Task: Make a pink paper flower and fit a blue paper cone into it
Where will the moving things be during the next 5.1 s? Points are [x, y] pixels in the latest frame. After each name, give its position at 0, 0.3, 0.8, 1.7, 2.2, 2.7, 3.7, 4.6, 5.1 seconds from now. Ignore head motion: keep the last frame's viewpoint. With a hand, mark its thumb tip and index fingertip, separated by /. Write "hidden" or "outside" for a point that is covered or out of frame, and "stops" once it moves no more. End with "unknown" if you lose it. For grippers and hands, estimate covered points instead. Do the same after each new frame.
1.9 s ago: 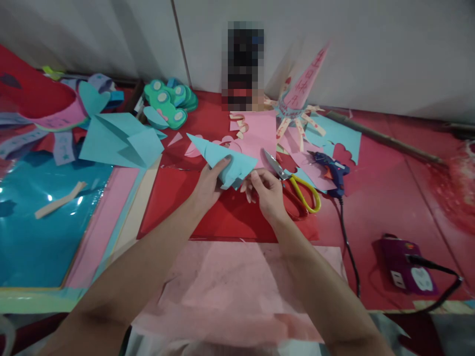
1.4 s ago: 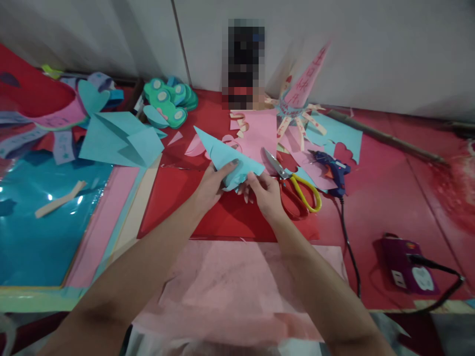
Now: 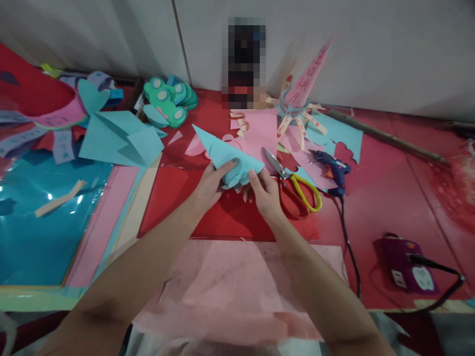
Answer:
left hand: [239, 160]/[236, 164] [244, 163]/[239, 167] [247, 167]/[242, 167] [234, 156]/[233, 161] [242, 162]/[238, 163] [245, 163]/[239, 163] [243, 163]/[239, 165] [236, 158]/[235, 161] [236, 160]/[234, 161]
right hand: [250, 171]/[245, 179] [251, 169]/[247, 182] [256, 168]/[251, 184] [246, 174]/[246, 180] [244, 175]/[245, 182] [242, 174]/[243, 184] [241, 175]/[245, 187] [252, 169]/[250, 178] [258, 167]/[251, 181]

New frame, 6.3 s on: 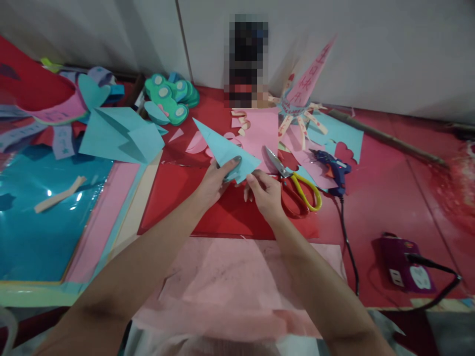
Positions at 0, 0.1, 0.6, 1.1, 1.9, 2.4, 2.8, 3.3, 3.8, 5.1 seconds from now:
left hand: [240, 157]/[239, 159] [243, 158]/[239, 160] [249, 163]/[240, 163] [248, 166]/[241, 164] [249, 166]/[242, 166] [246, 161]/[240, 165] [238, 155]/[236, 162] [248, 163]/[240, 169] [249, 165]/[241, 167] [242, 158]/[239, 162]
right hand: [247, 174]/[243, 184] [246, 174]/[245, 183] [248, 171]/[243, 179] [250, 171]/[246, 182] [252, 171]/[251, 186] [259, 170]/[250, 183] [246, 174]/[246, 182] [245, 174]/[245, 182] [245, 172]/[247, 184] [258, 168]/[257, 182]

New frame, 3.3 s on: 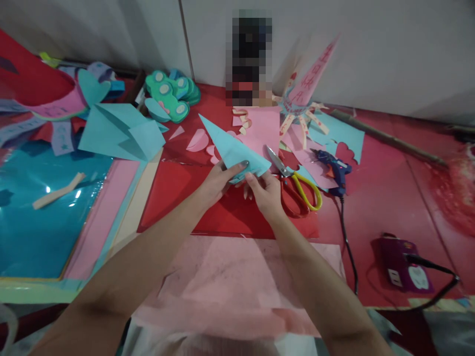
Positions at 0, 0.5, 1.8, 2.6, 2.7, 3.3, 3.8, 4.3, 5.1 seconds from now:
light blue paper cone: [235, 152] [234, 152] [233, 154] [230, 155] [231, 155] [227, 152] [225, 149] [231, 153] [230, 150]
left hand: [249, 161]/[241, 168] [250, 163]/[242, 165] [244, 156]/[240, 160] [237, 153]/[241, 149] [238, 153]/[241, 149] [239, 156]/[238, 150] [243, 158]/[235, 149] [240, 157]/[237, 155] [248, 165]/[240, 156]
right hand: [246, 172]/[246, 180] [246, 170]/[248, 182] [259, 166]/[257, 181] [248, 172]/[245, 181] [248, 172]/[246, 181] [249, 170]/[247, 182] [247, 170]/[252, 183] stops

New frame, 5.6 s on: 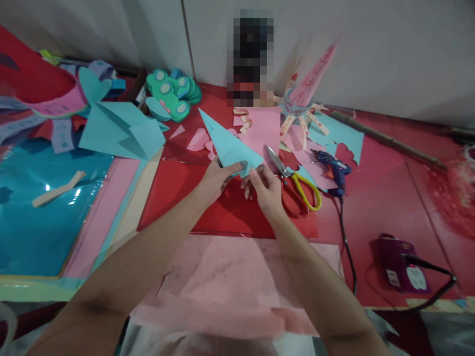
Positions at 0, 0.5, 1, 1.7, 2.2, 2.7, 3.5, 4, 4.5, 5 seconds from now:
left hand: [248, 163]/[239, 156] [244, 157]/[233, 150] [248, 163]/[231, 142] [248, 166]/[233, 144] [239, 153]/[232, 151] [245, 158]/[236, 153] [247, 159]/[236, 153] [249, 163]/[239, 152] [250, 164]/[241, 158] [250, 164]/[243, 158]

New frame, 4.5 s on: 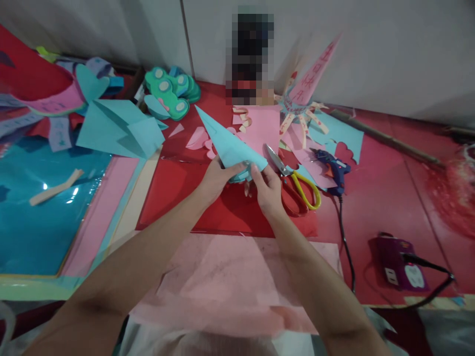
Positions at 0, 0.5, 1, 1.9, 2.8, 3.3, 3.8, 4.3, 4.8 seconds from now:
left hand: [249, 163]/[241, 156] [249, 163]/[242, 157] [249, 161]/[240, 155] [238, 150]/[231, 154] [246, 160]/[237, 147] [247, 162]/[238, 149] [248, 162]/[238, 150] [247, 161]/[237, 151] [233, 147]/[234, 148]
right hand: [253, 165]/[250, 175] [253, 164]/[253, 178] [252, 165]/[249, 171] [243, 174]/[243, 180] [240, 173]/[244, 182] [241, 173]/[245, 187] [240, 174]/[243, 190] [242, 171]/[241, 190] [250, 169]/[241, 183]

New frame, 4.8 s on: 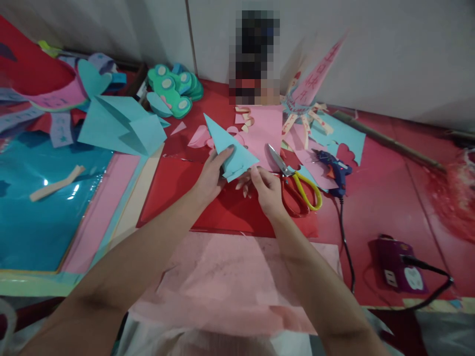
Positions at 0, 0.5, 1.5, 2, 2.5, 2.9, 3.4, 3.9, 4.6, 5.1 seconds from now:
left hand: [236, 146]/[236, 147] [239, 150]/[237, 147] [245, 155]/[238, 150] [245, 156]/[235, 145] unknown
right hand: [252, 168]/[243, 182] [246, 172]/[247, 185] [248, 167]/[245, 182] [259, 164]/[247, 178] [254, 166]/[248, 179] [250, 168]/[250, 179] [249, 168]/[248, 178] [246, 170]/[249, 179] [252, 168]/[251, 177] [251, 168]/[253, 180]

